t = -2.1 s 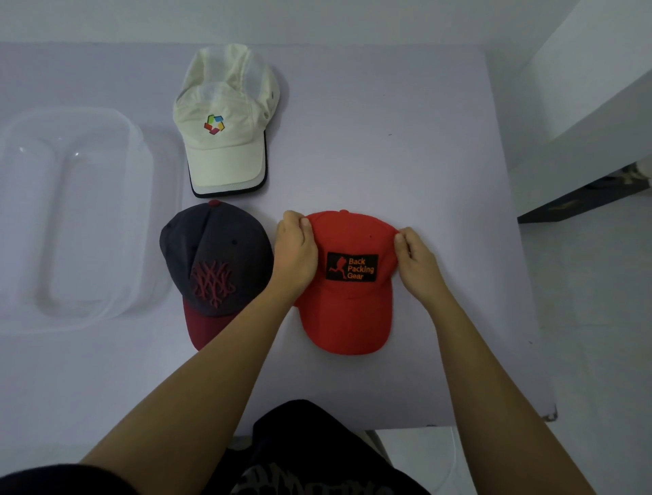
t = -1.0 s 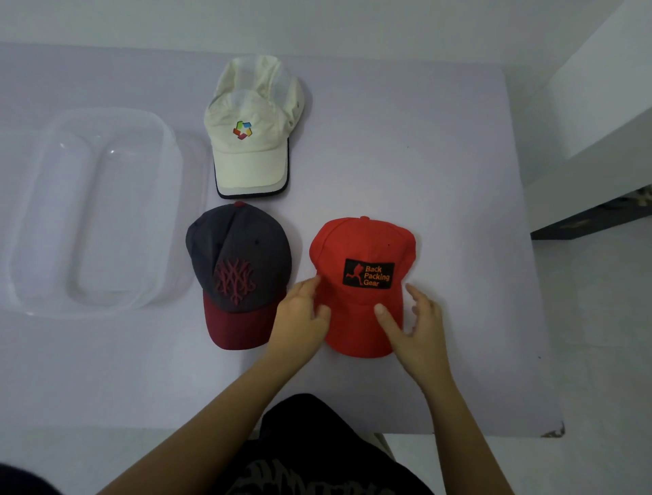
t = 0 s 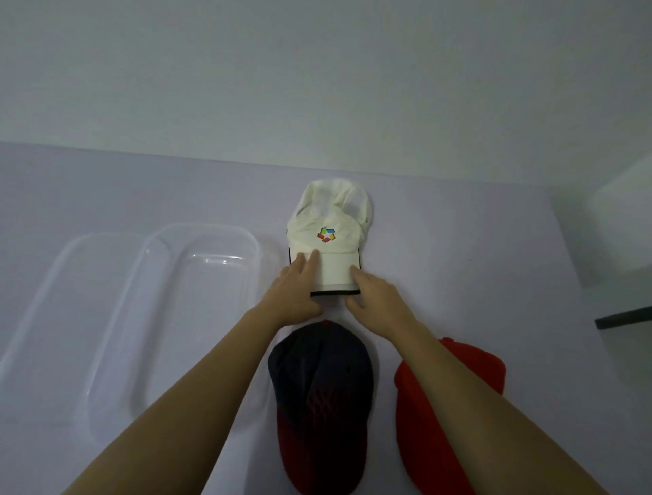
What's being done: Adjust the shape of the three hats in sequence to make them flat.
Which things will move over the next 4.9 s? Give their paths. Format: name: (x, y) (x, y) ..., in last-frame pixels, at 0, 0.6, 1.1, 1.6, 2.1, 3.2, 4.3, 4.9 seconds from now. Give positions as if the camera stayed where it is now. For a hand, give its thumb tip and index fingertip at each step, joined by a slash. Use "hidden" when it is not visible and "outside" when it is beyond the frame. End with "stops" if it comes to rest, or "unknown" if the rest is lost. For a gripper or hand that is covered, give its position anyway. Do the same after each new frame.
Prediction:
white cap with colorful star logo: (327, 239) (351, 214) (362, 207) (363, 239) (328, 264) (348, 284) (382, 237) (378, 259)
left hand: (321, 302)/(315, 250) (329, 267)/(335, 202) (353, 270)/(317, 195) (300, 290)/(286, 200) (298, 191)/(300, 224) (313, 180)/(308, 229) (340, 263)/(356, 255) (375, 275)/(375, 259)
right hand: (348, 296)/(349, 270) (369, 266)/(390, 212) (375, 273)/(400, 208) (385, 300)/(382, 247) (387, 345)/(362, 276) (502, 289)/(398, 242) (428, 270)/(389, 251) (396, 283)/(390, 277)

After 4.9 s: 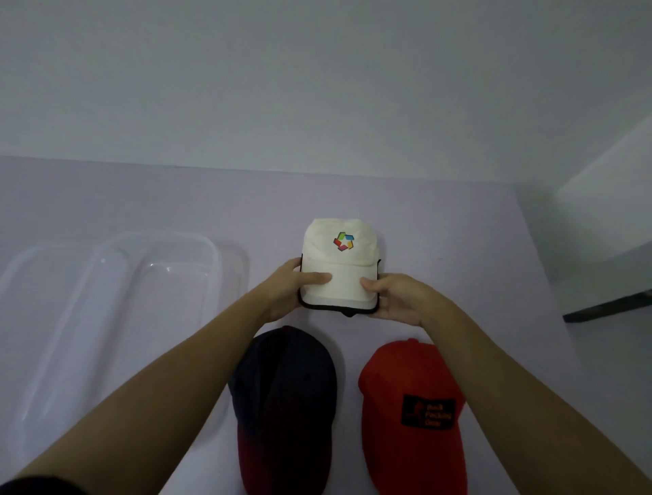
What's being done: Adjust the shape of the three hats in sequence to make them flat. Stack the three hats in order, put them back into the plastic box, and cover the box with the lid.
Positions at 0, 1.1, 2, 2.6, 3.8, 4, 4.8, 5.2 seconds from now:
white cap with colorful star logo: (340, 263) (344, 288) (339, 288) (344, 291) (344, 284) stops
navy cap with maroon brim: (284, 413) (284, 413) (284, 413) (284, 413) (285, 414) (286, 423) (168, 386) (132, 363)
left hand: (333, 280)/(335, 263) (320, 251)/(327, 244) (331, 239)/(331, 246) (314, 248)/(319, 241) (272, 379)/(236, 354) (276, 388)/(258, 375) (108, 343)/(111, 330) (80, 326)/(84, 322)
right hand: (356, 287)/(354, 281) (368, 258)/(366, 240) (360, 242)/(355, 247) (373, 255)/(368, 240) (272, 398)/(310, 349) (274, 404)/(299, 360) (148, 347)/(171, 311) (91, 330)/(142, 302)

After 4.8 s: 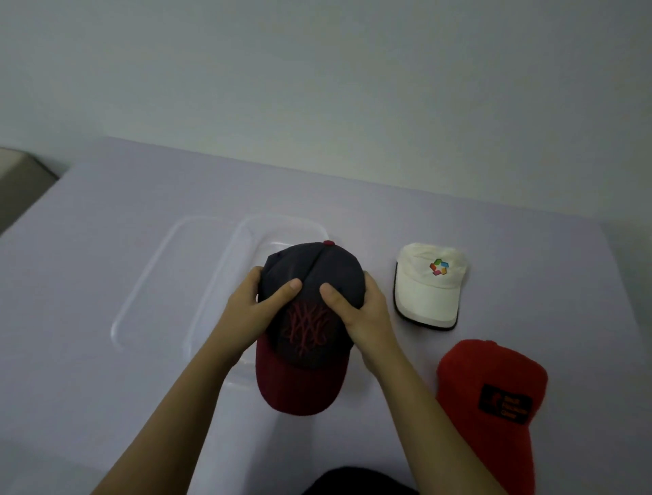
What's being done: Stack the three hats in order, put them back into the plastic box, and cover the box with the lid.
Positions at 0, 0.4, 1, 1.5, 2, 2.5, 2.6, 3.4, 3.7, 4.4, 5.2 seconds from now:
red cap with black patch: (495, 416) (495, 416) (495, 416) (495, 416) (484, 416) (458, 407) (439, 397) (234, 300) (223, 220) (274, 221) (286, 264)
navy cap with maroon brim: (308, 325) (262, 310) (264, 318) (263, 319) (263, 319) (263, 319) (263, 319) (263, 319) (263, 319) (234, 309) (241, 305)
left hand: (294, 278)/(285, 273) (246, 272)/(241, 271) (254, 277)/(246, 255) (376, 313)/(368, 281) (491, 391)/(480, 354) (464, 378)/(473, 337) (433, 365)/(443, 324) (193, 259)/(231, 251) (177, 189)/(215, 183) (245, 205)/(257, 193) (251, 265)/(248, 271)
right hand: (314, 288)/(328, 267) (255, 275)/(281, 264) (276, 276)/(297, 255) (422, 317)/(424, 296) (509, 403)/(519, 358) (484, 382)/(495, 337) (455, 367)/(469, 321) (269, 248)/(268, 243) (262, 285)/(301, 259) (223, 320)/(241, 270) (236, 303)/(258, 255)

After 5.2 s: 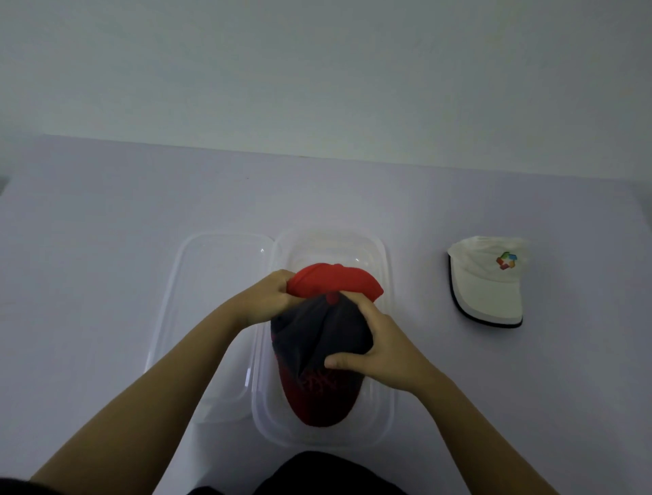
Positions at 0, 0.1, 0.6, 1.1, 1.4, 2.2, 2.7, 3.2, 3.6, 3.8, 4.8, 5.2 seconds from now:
red cap with black patch: (334, 282) (331, 278) (333, 281) (326, 275) (326, 271) (302, 279) (302, 279) (302, 279) (302, 279) (302, 279) (301, 295) (305, 313)
white cap with colorful star logo: (488, 280) (488, 280) (488, 280) (488, 280) (488, 280) (488, 280) (488, 280) (511, 294) (486, 301) (435, 294) (325, 205) (337, 260)
navy cap with maroon brim: (320, 357) (323, 358) (322, 358) (326, 356) (327, 357) (338, 345) (338, 345) (338, 345) (338, 345) (338, 345) (316, 363) (316, 371)
left hand: (315, 303)/(313, 310) (316, 303)/(307, 313) (316, 295)/(319, 308) (294, 276)/(293, 273) (312, 293)/(316, 272) (421, 283)/(408, 241) (500, 251)/(455, 230) (512, 265)/(501, 251) (477, 273)/(482, 269) (424, 266)/(416, 263) (315, 200)/(303, 197) (329, 257)/(321, 252)
right hand: (320, 361)/(327, 292) (322, 359)/(328, 291) (323, 350)/(373, 271) (328, 330)/(369, 270) (347, 310)/(363, 273) (460, 301)/(464, 268) (520, 267)/(537, 235) (524, 264)/(552, 254) (502, 263)/(537, 251) (473, 258)/(486, 227) (320, 379)/(328, 274) (321, 395)/(325, 298)

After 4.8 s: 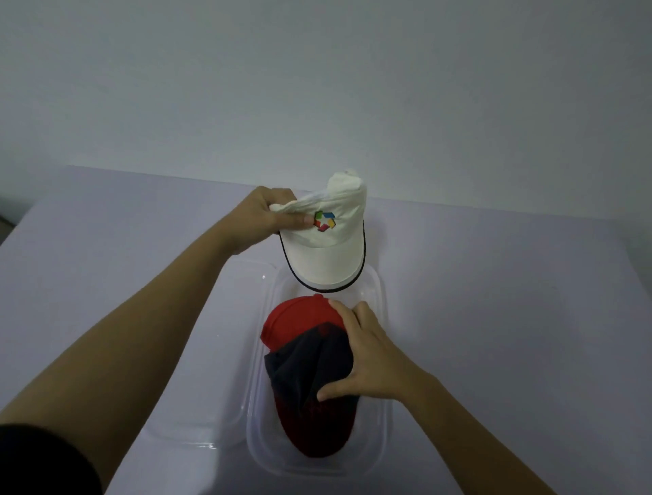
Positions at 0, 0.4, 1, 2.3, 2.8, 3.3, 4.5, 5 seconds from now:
red cap with black patch: (301, 317) (302, 333) (320, 309) stops
white cap with colorful star logo: (325, 236) (334, 286) (329, 286) (331, 287) (329, 281) stops
clear plastic lid: (212, 357) (212, 357) (212, 357) (212, 357) (212, 357) (212, 357) (163, 311) (319, 376)
left hand: (316, 231)/(305, 228) (327, 282)/(320, 278) (318, 288)/(314, 286) (315, 300)/(294, 309) (311, 301)/(306, 291) (316, 315)/(317, 290) (144, 279)/(107, 215) (271, 344)/(247, 320)
right hand: (315, 400)/(326, 298) (316, 414)/(323, 320) (363, 295)/(365, 266) (347, 289)/(364, 286) (342, 301)/(346, 294) (352, 320)/(343, 303) (332, 351)/(352, 311) (362, 360)/(385, 336)

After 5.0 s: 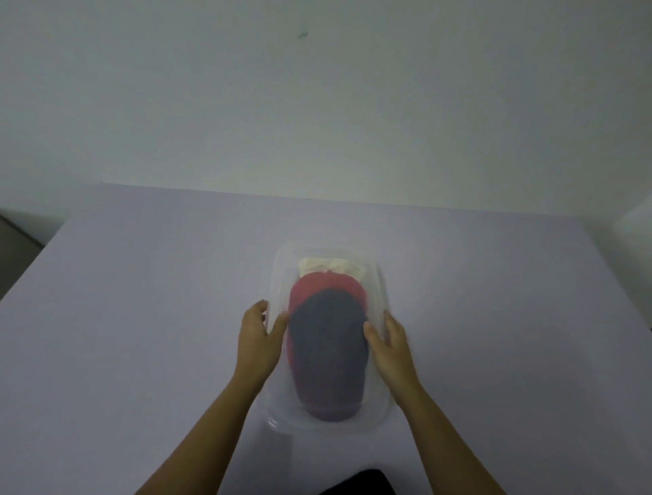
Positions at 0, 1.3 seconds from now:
left hand: (287, 311)/(265, 296) (294, 387)/(276, 365)
right hand: (364, 323)/(383, 308) (354, 385)/(372, 368)

